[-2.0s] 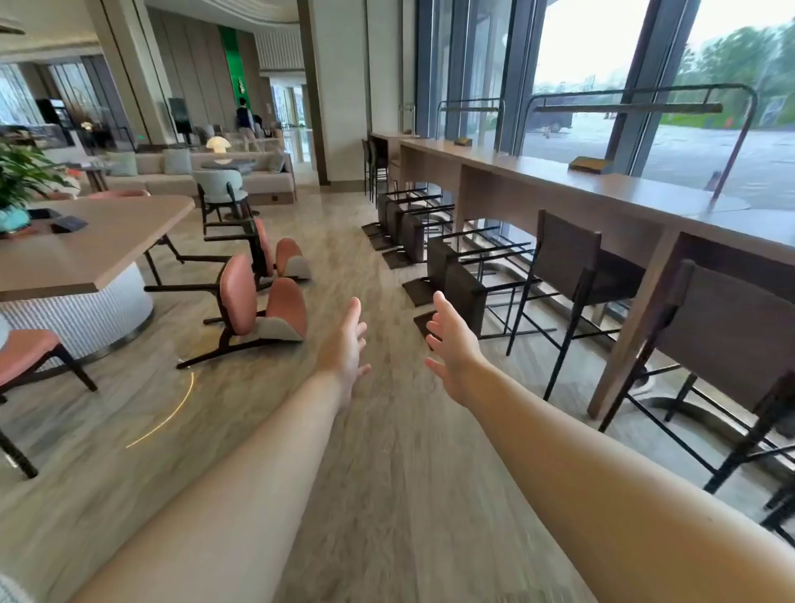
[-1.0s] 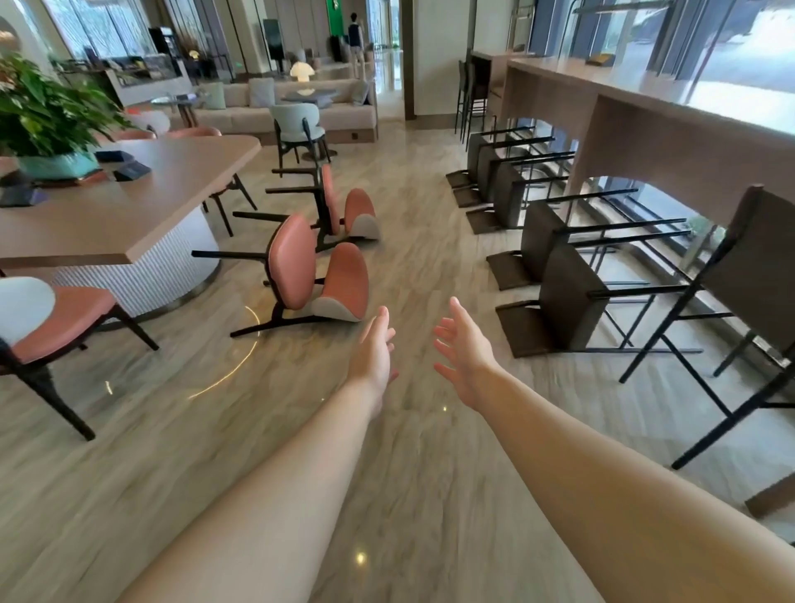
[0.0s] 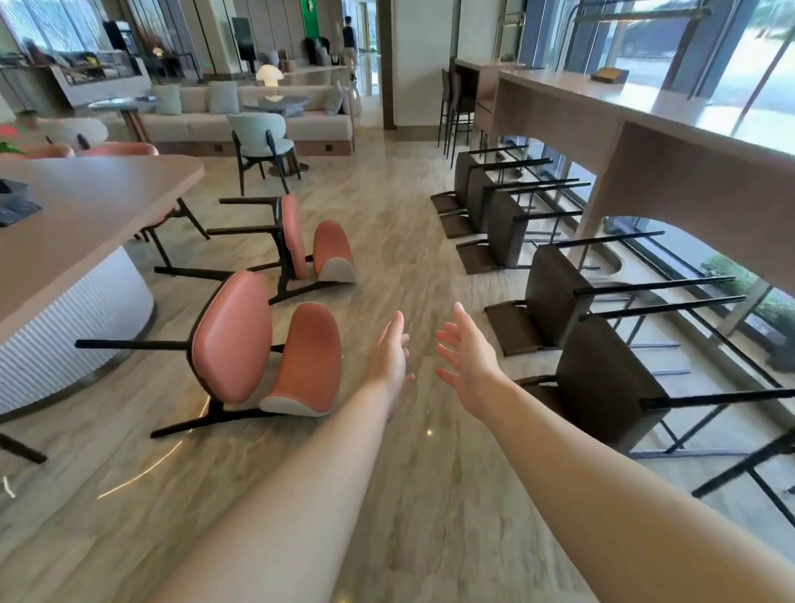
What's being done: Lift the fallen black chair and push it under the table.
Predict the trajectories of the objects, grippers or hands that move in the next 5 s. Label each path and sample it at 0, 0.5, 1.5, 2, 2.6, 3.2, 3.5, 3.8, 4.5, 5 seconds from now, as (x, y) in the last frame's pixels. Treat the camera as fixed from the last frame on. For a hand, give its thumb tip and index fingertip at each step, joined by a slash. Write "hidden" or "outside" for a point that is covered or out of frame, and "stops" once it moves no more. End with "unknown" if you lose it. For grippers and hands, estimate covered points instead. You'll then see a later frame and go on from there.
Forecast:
left hand: (399, 311)/(402, 315) (444, 197)/(441, 209) (406, 126)/(407, 135) (406, 107)/(407, 117) (407, 95)/(409, 103) (414, 96)/(415, 103) (418, 92)/(419, 99) (414, 93)/(416, 98) (422, 104)/(425, 109) (435, 137)/(436, 143)
right hand: (450, 305)/(438, 322) (484, 192)/(468, 215) (423, 125)/(417, 142) (422, 106)/(417, 120) (418, 95)/(416, 106) (422, 99)/(419, 109) (426, 94)/(423, 104) (424, 98)/(423, 107) (429, 108)/(428, 118) (442, 141)/(439, 149)

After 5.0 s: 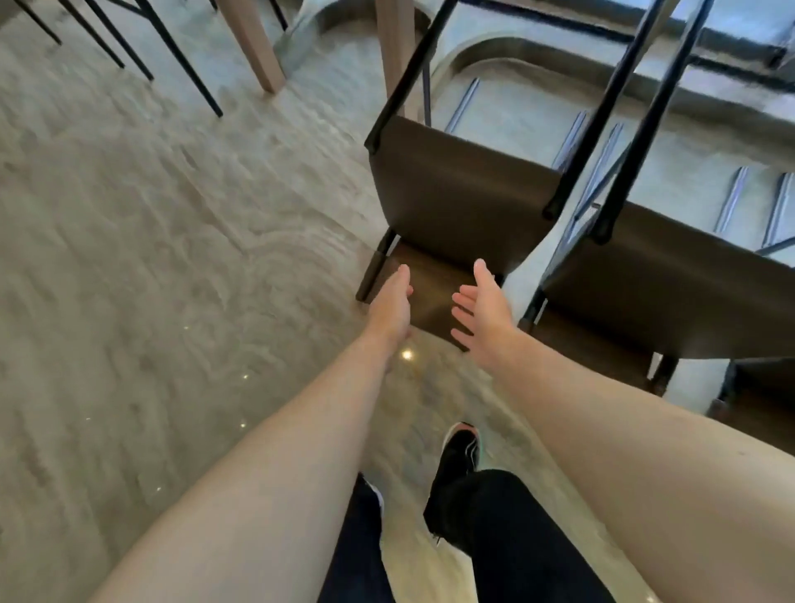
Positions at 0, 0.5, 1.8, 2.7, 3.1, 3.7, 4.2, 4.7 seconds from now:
left hand: (401, 266)/(404, 269) (409, 293)/(412, 297) (415, 309)/(414, 312) (415, 310)/(419, 302) (400, 301)/(403, 290) (361, 219)/(363, 226) (397, 41)/(397, 44) outside
right hand: (470, 264)/(458, 289) (438, 299)/(432, 311) (425, 323)/(428, 321) (438, 315)/(434, 322) (427, 312)/(424, 318) (414, 254)/(415, 250) (457, 63)/(467, 77) outside

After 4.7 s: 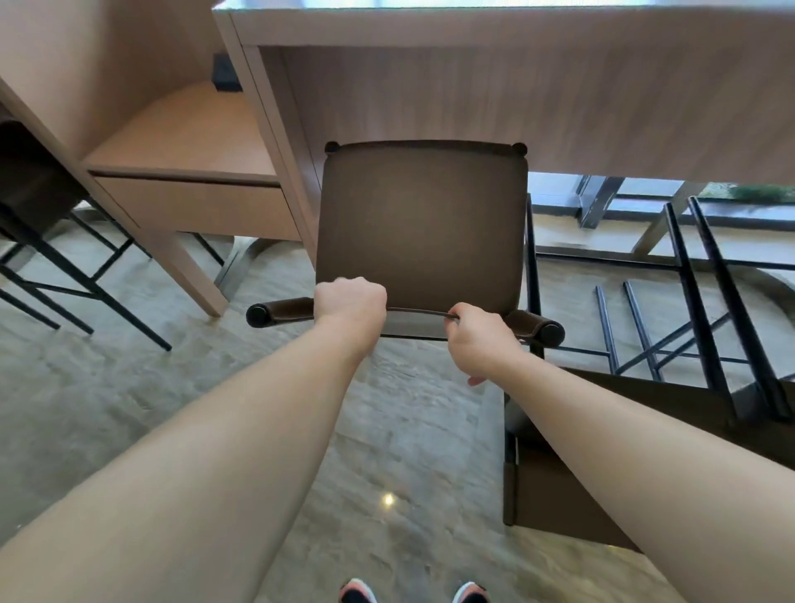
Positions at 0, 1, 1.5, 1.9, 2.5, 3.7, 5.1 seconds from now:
left hand: (355, 311)/(370, 306) (352, 247)/(353, 256) (360, 247)/(362, 256) (373, 213)/(369, 221) (379, 176)/(377, 178) (372, 160)/(371, 168) (371, 163)/(371, 172)
right hand: (454, 317)/(448, 328) (459, 255)/(451, 264) (464, 247)/(461, 259) (451, 214)/(455, 222) (449, 172)/(459, 181) (446, 162)/(456, 169) (449, 163)/(458, 170)

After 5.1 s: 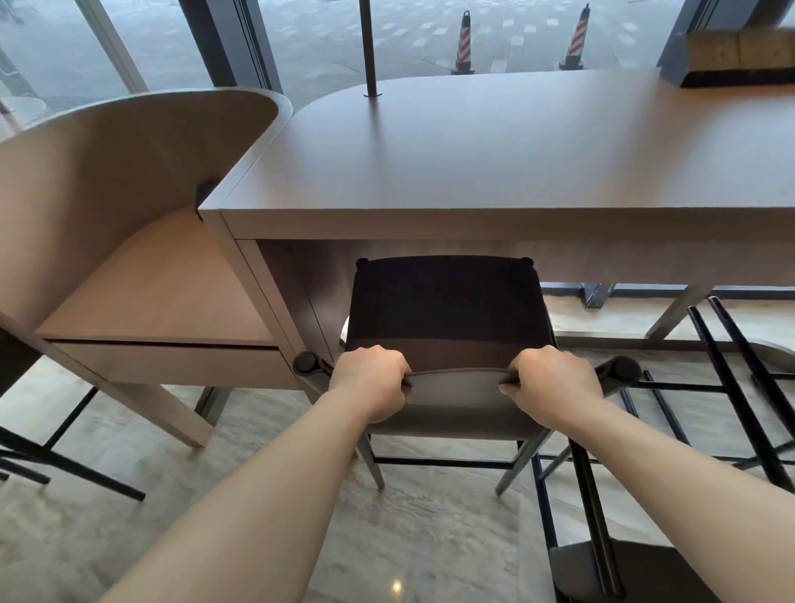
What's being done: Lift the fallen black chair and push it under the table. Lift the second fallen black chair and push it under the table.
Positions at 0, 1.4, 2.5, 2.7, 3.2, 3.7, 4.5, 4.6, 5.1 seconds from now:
left hand: (403, 378)/(401, 384) (419, 333)/(407, 335) (428, 330)/(427, 331) (453, 319)/(458, 317) (500, 350)/(499, 301) (615, 532)/(603, 445) outside outside outside
right hand: (500, 373)/(510, 377) (490, 333)/(506, 341) (496, 332)/(499, 342) (492, 325)/(486, 334) (530, 348)/(522, 321) (659, 549)/(656, 486) outside unknown

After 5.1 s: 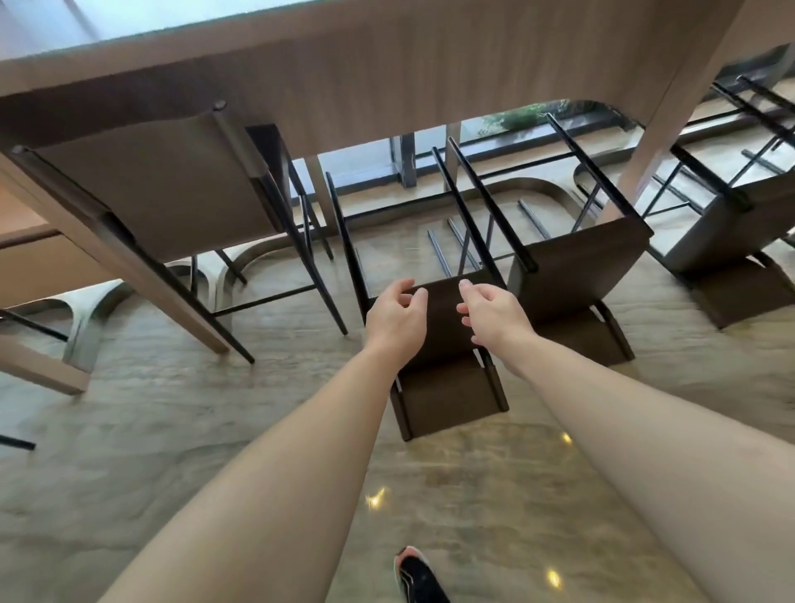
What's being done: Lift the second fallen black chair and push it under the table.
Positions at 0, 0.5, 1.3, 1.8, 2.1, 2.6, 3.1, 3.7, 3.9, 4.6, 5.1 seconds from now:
left hand: (420, 285)/(413, 276) (429, 316)/(423, 307) (446, 386)/(440, 373) (449, 412)/(444, 396) (448, 427)/(441, 400) (448, 420)/(443, 398) (449, 421)/(442, 399) (445, 421)/(446, 402) (444, 421)/(446, 402) (446, 412)/(448, 401) (442, 401)/(448, 396)
right hand: (464, 279)/(457, 301) (456, 306)/(453, 313) (448, 379)/(448, 383) (449, 401)/(449, 387) (456, 422)/(448, 398) (466, 422)/(449, 398) (463, 426)/(450, 397) (464, 419)/(453, 397) (467, 414)/(456, 392) (470, 405)/(468, 404) (463, 394)/(464, 394)

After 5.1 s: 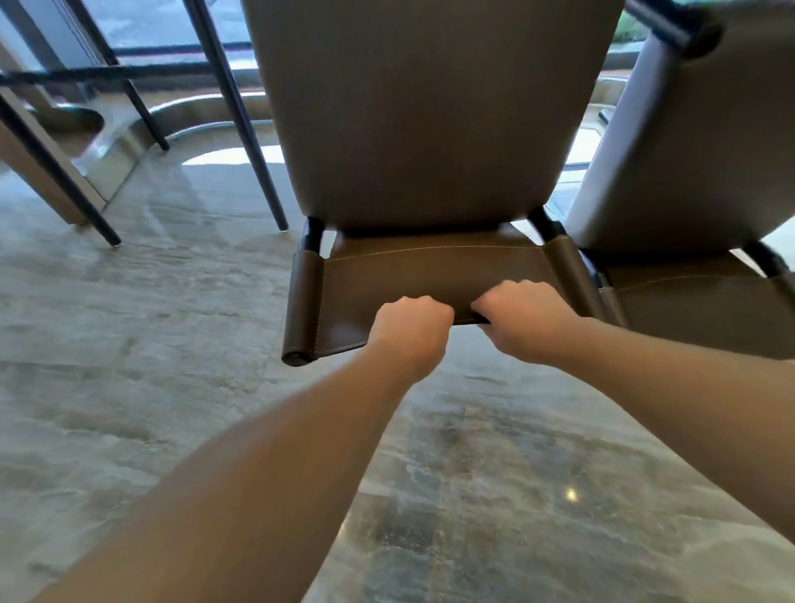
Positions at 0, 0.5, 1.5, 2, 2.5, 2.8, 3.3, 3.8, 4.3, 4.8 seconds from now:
left hand: (421, 321)/(437, 316) (450, 189)/(459, 194) unknown
right hand: (476, 315)/(479, 319) (494, 189)/(493, 203) unknown

